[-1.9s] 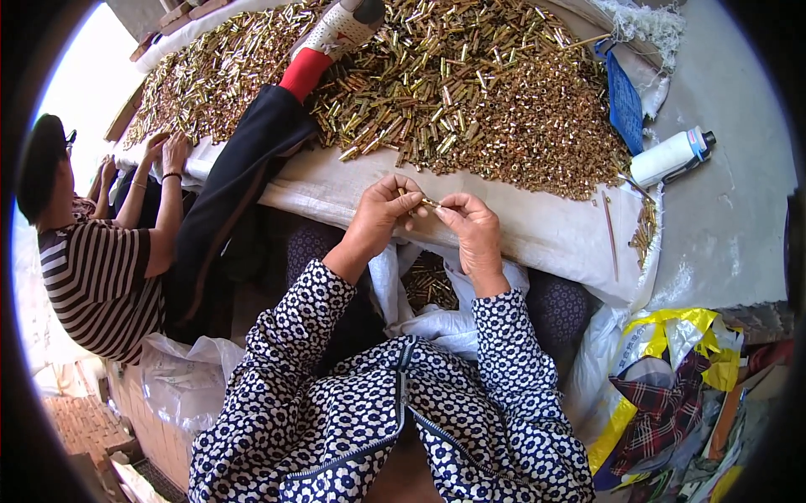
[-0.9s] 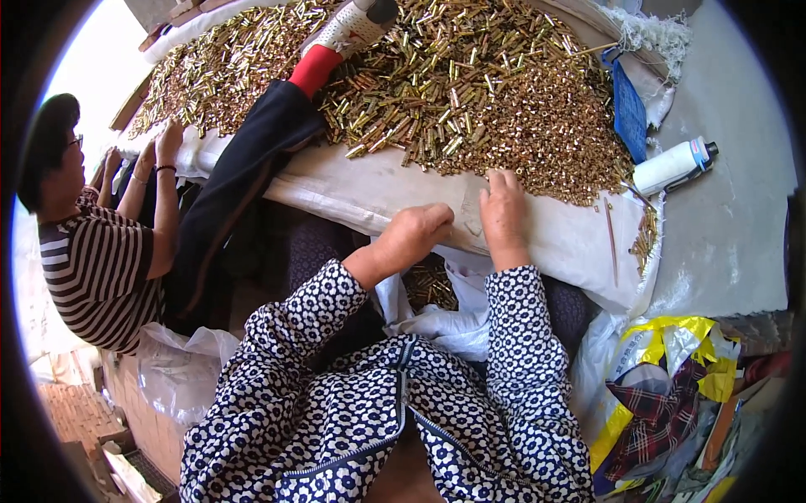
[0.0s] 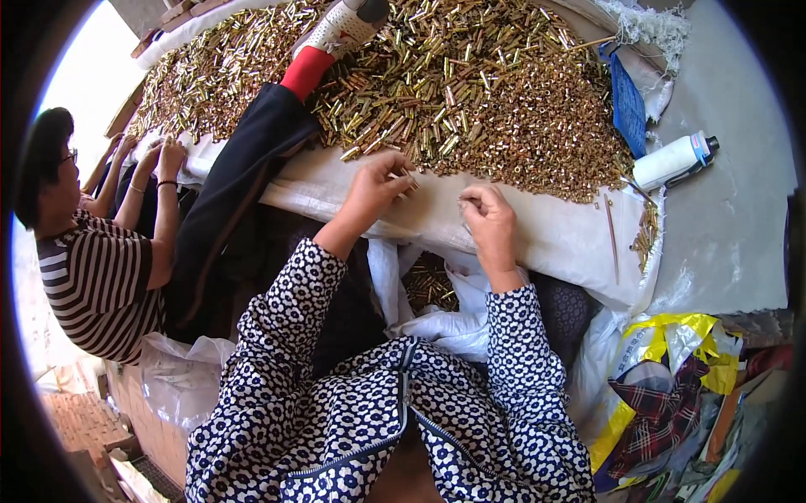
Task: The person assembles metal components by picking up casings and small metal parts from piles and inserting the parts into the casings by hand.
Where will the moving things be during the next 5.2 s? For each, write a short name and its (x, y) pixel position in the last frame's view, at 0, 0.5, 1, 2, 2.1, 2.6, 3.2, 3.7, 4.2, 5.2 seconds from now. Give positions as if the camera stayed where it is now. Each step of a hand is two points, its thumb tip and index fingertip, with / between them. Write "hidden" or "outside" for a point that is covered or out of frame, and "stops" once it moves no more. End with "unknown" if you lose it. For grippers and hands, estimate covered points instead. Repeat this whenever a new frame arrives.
brass tube casing: (411, 180) (430, 205) (432, 207) hidden hidden hidden hidden hidden hidden hidden
brass tube casing: hidden hidden hidden (377, 129) (381, 130) (419, 194) (433, 207) (440, 209) hidden hidden
left hand: (411, 179)/(410, 171) (422, 197)/(423, 200) (426, 198)/(428, 198) (373, 149)/(372, 145) (376, 153)/(375, 149) (418, 202)/(420, 194) (426, 208)/(427, 205) (435, 206)/(433, 204) (449, 220)/(455, 212) (401, 180)/(400, 190)
right hand: (465, 203)/(466, 196) (442, 216)/(443, 207) (443, 216)/(444, 210) (483, 183)/(481, 178) (484, 185)/(481, 180) (452, 208)/(453, 199) (445, 215)/(445, 206) (449, 219)/(448, 211) (493, 180)/(494, 175) (481, 192)/(481, 188)

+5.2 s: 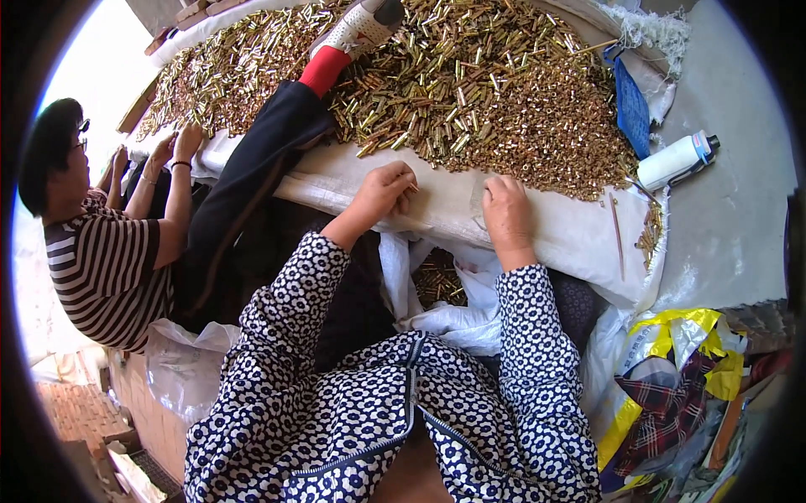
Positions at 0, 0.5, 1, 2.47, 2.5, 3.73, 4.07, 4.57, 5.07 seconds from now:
left hand: (413, 177)/(413, 187) (363, 152)/(369, 158) (379, 158)/(378, 157) (441, 194)/(442, 189) (440, 193)/(439, 189) (470, 218)/(466, 209) (449, 194)/(452, 195) (440, 187)/(448, 189) (448, 196)/(457, 195)
right hand: (492, 191)/(491, 186) (492, 198)/(488, 190) (487, 201)/(481, 194) (461, 212)/(458, 203) (461, 213)/(459, 205) (494, 222)/(495, 218) (487, 228)/(488, 224) (475, 229)/(479, 219) (459, 230)/(451, 214)

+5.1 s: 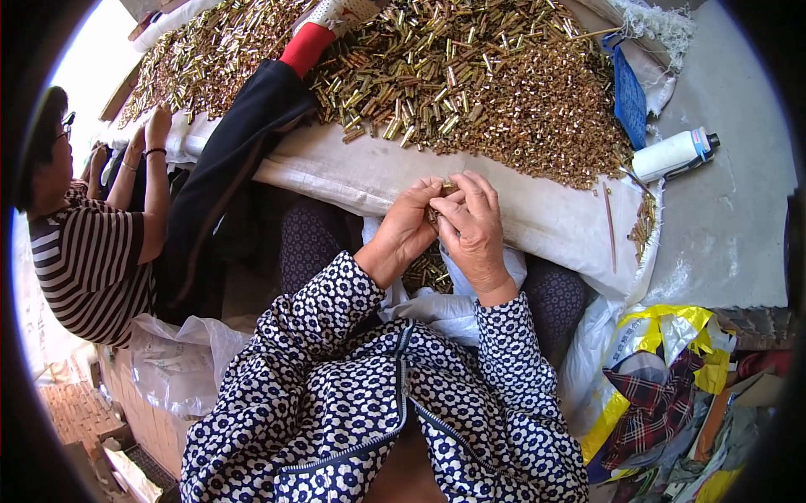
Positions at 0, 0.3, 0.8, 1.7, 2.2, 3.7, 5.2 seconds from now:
handful of brass tube casings: (433, 211) (432, 212) (429, 206) (412, 215) (421, 224) hidden hidden
brass tube casing: hidden (447, 204) (460, 211) (552, 220) (497, 201) hidden hidden
left hand: (435, 180)/(445, 179) (428, 182)/(437, 183) (420, 178)/(433, 176) (409, 190)/(417, 186) (421, 199)/(430, 200) (412, 156)/(410, 145) (435, 186)/(439, 187)
right hand: (447, 215)/(438, 199) (452, 214)/(452, 199) (458, 220)/(462, 204) (531, 221)/(542, 208) (503, 212)/(504, 206) (527, 177)/(526, 171) (462, 198)/(465, 191)

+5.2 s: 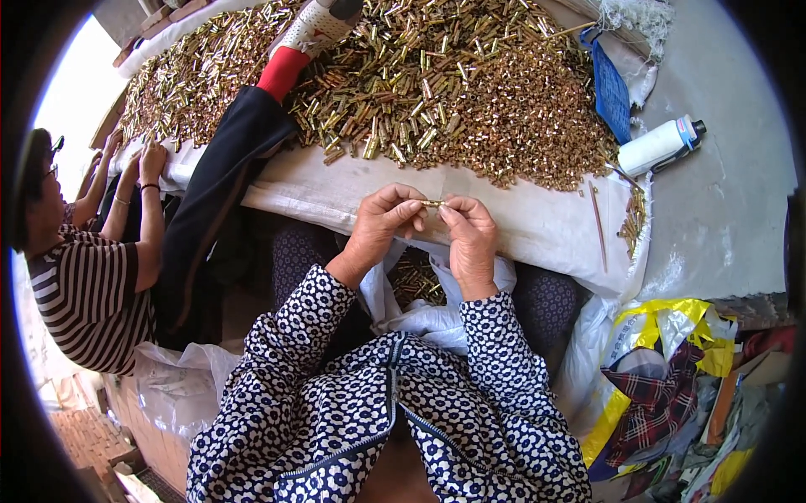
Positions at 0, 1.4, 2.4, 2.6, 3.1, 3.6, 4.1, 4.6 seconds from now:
brass tube casing: hidden (410, 181) (429, 204) hidden hidden hidden hidden hidden
brass tube casing: hidden hidden hidden hidden hidden hidden (403, 182) (412, 204)
left hand: (416, 201)/(420, 201) (403, 185)/(404, 180) (423, 201)/(424, 200) (436, 220)/(438, 214) (370, 147)/(369, 143) (373, 154)/(368, 150) (395, 187)/(394, 179) (403, 210)/(404, 204)
right hand: (444, 211)/(446, 203) (490, 200)/(488, 194) (438, 212)/(439, 206) (459, 218)/(460, 211) (495, 186)/(498, 178) (485, 191)/(486, 186) (452, 206)/(452, 195) (429, 209)/(430, 201)

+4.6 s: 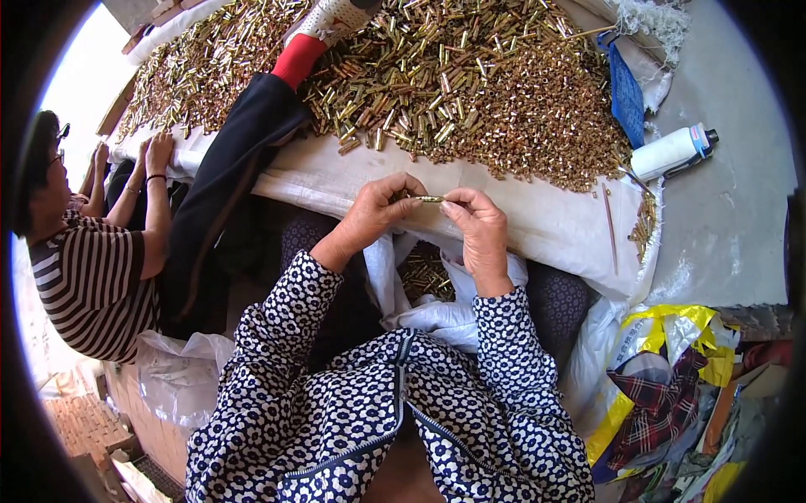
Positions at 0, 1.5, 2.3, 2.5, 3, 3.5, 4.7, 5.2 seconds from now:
left hand: (418, 204)/(419, 198) (396, 141)/(400, 133) (417, 205)/(423, 194) (419, 203)/(422, 199) (439, 209)/(440, 201) (394, 157)/(400, 156) (416, 182)/(421, 181) (441, 208)/(440, 201)
right hand: (445, 204)/(446, 196) (497, 184)/(497, 177) (444, 206)/(444, 196) (443, 209)/(442, 200) (449, 211)/(448, 206) (492, 180)/(498, 175) (442, 208)/(442, 199) (460, 210)/(456, 201)

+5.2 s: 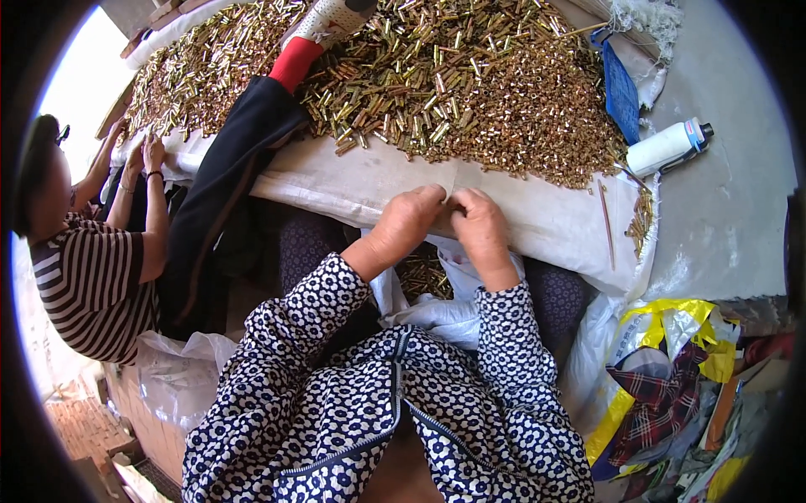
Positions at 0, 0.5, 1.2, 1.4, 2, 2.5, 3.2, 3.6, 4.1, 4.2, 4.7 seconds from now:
brass tube casing: hidden hidden (409, 181) (420, 193) hidden hidden hidden hidden hidden hidden hidden
brass tube casing: hidden hidden hidden hidden hidden hidden (396, 166) (417, 195) (420, 195) (422, 195) (427, 200)
left hand: (438, 208)/(437, 200) (396, 177)/(399, 165) (406, 188)/(408, 178) (415, 200)/(418, 190) (428, 208)/(430, 197) (401, 189)/(405, 179) (398, 169)/(399, 166) (407, 185)/(412, 185) stops
right hand: (457, 209)/(452, 200) (482, 173)/(488, 168) (441, 196)/(439, 190) (437, 199)/(435, 193) (441, 210)/(441, 205) (515, 181)/(516, 173) (463, 190)/(463, 185) (431, 206)/(431, 197) (434, 204)/(433, 198) stops

